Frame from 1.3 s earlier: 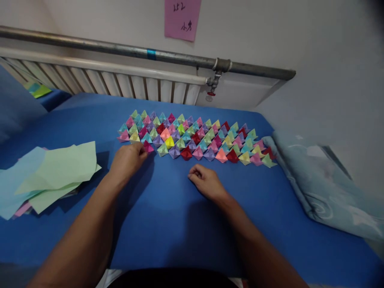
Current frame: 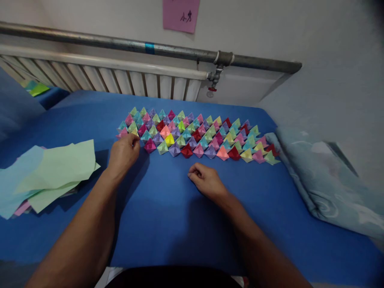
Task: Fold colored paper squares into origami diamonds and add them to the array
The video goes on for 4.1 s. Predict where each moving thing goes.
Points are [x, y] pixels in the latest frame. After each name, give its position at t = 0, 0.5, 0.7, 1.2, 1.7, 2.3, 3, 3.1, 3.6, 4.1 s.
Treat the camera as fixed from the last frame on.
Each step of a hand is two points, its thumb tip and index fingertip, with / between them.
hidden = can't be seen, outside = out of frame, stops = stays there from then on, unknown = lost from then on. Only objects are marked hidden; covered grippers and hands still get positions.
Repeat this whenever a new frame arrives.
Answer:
bunch of pastel paper sheets, green on top: [60, 170] [60, 170] [60, 170] [60, 170] [60, 170] [60, 170] [60, 170] [60, 170] [60, 170] [46, 165]
left hand: [137, 142]/[140, 140] [131, 135]/[132, 134] [171, 161]/[173, 167] [182, 169]/[178, 174] [190, 172]/[175, 178] [188, 173]/[185, 176] [139, 208]/[141, 209] [111, 220]/[116, 219] [42, 205]/[38, 180] [29, 186]/[35, 185]
right hand: [190, 173]/[190, 175] [189, 174]/[189, 177] [188, 173]/[189, 178] [184, 171]/[183, 173] [187, 175]/[183, 177] [186, 174]/[184, 178] [180, 176]/[183, 180] [179, 177]/[183, 180] [180, 177]/[183, 180] [182, 175]/[183, 178]

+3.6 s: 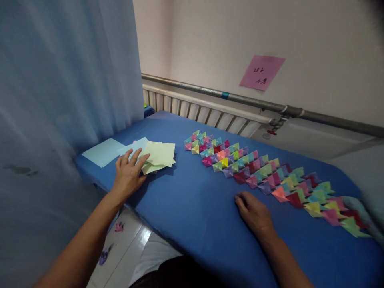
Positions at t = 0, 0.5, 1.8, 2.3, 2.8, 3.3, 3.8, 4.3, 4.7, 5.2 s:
lavender paper square: hidden hidden [141, 154] [141, 154] [142, 156] [208, 182] [225, 201] [235, 234] [236, 248] [251, 223]
bunch of pastel paper sheets, green on top: [156, 155] [150, 149] [135, 132] [122, 129] [108, 126] [152, 154] stops
left hand: [143, 171]/[149, 156] [145, 157]/[143, 158] [130, 144]/[129, 147] unknown
right hand: [236, 196]/[237, 201] [238, 196]/[237, 199] [237, 194]/[236, 199] [166, 177]/[161, 175] [139, 176]/[130, 169] [252, 201]/[247, 191] [274, 225]/[268, 211] [274, 238]/[269, 206] [294, 259]/[278, 230] [293, 242]/[288, 231]

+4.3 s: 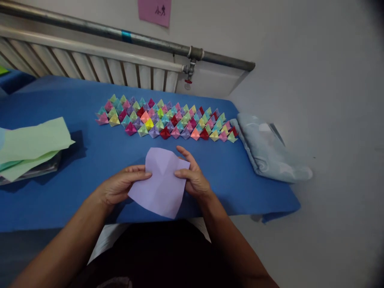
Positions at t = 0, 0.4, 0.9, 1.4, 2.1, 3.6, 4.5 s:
lavender paper square: [160, 182] [161, 192] [174, 167] [170, 165] [164, 158] [155, 185] [147, 182]
left hand: [156, 174]/[158, 172] [163, 177]/[165, 170] [169, 167]/[153, 140] [163, 169]/[162, 160] [148, 173]/[157, 169] [156, 204]/[161, 196] [150, 195]/[150, 194]
right hand: [174, 172]/[176, 148] [187, 179]/[180, 164] [192, 166]/[190, 160] [189, 172]/[184, 163] [173, 174]/[168, 166] [173, 197]/[166, 196] [170, 189]/[167, 188]

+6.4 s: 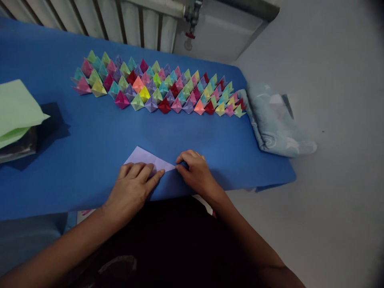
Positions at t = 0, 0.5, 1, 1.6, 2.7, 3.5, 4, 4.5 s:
lavender paper square: [148, 160] [145, 163] [149, 165] [158, 185] [160, 176] [162, 173] [162, 167] [162, 168]
left hand: [143, 179]/[163, 171] [145, 186]/[153, 177] [151, 180]/[153, 176] [150, 180]/[148, 184] [147, 182]/[157, 179] [153, 184]/[157, 181] [154, 178]/[155, 177] [155, 175]/[151, 177]
right hand: [179, 164]/[176, 165] [172, 167]/[166, 163] [167, 173]/[166, 165] [162, 171]/[165, 165] [175, 185]/[165, 176] [176, 185]/[171, 184] [177, 180]/[177, 183] [177, 181]/[178, 185]

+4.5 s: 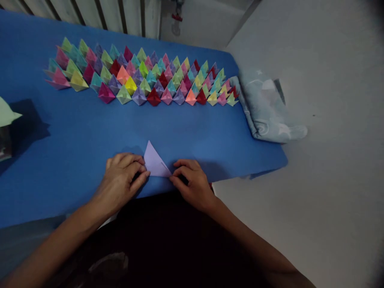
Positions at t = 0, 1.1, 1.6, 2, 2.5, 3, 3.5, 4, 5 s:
lavender paper square: [155, 162] [155, 162] [155, 163] [156, 165] [154, 165] [151, 164] [153, 170] [151, 179] [132, 205]
left hand: [148, 170]/[144, 173] [150, 168]/[145, 171] [148, 169]/[140, 171] [142, 169]/[151, 162] [130, 185]/[148, 174] [133, 185]/[145, 174] [130, 183]/[142, 173] [135, 189]/[140, 181] [119, 202]/[120, 203]
right hand: [172, 175]/[173, 179] [172, 172]/[173, 179] [174, 174]/[176, 176] [176, 174]/[176, 179] [176, 174]/[175, 180] [159, 163]/[155, 147] [154, 164]/[158, 162] [155, 172]/[162, 169] [134, 198]/[137, 186]

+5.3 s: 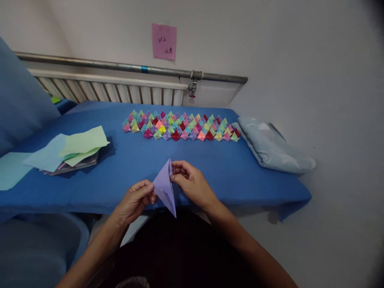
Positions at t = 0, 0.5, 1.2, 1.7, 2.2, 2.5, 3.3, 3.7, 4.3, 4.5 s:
lavender paper square: [166, 186] [173, 195] [166, 201] [162, 202] [164, 196] [164, 194] [165, 192] [166, 191] stops
left hand: [155, 183]/[151, 193] [162, 190]/[158, 197] [164, 179]/[162, 189] [164, 184]/[157, 189] [162, 178]/[154, 190] [163, 177]/[156, 189] [168, 186]/[164, 188] [166, 184]/[161, 190] [164, 180]/[156, 190] [163, 178]/[155, 188]
right hand: [170, 177]/[167, 167] [169, 191]/[168, 180] [169, 189]/[160, 189] [170, 194]/[160, 193] [164, 193]/[166, 180] [166, 197]/[168, 178] [167, 194]/[170, 189] [168, 193]/[173, 201] [169, 192]/[173, 201] [169, 195]/[176, 203]

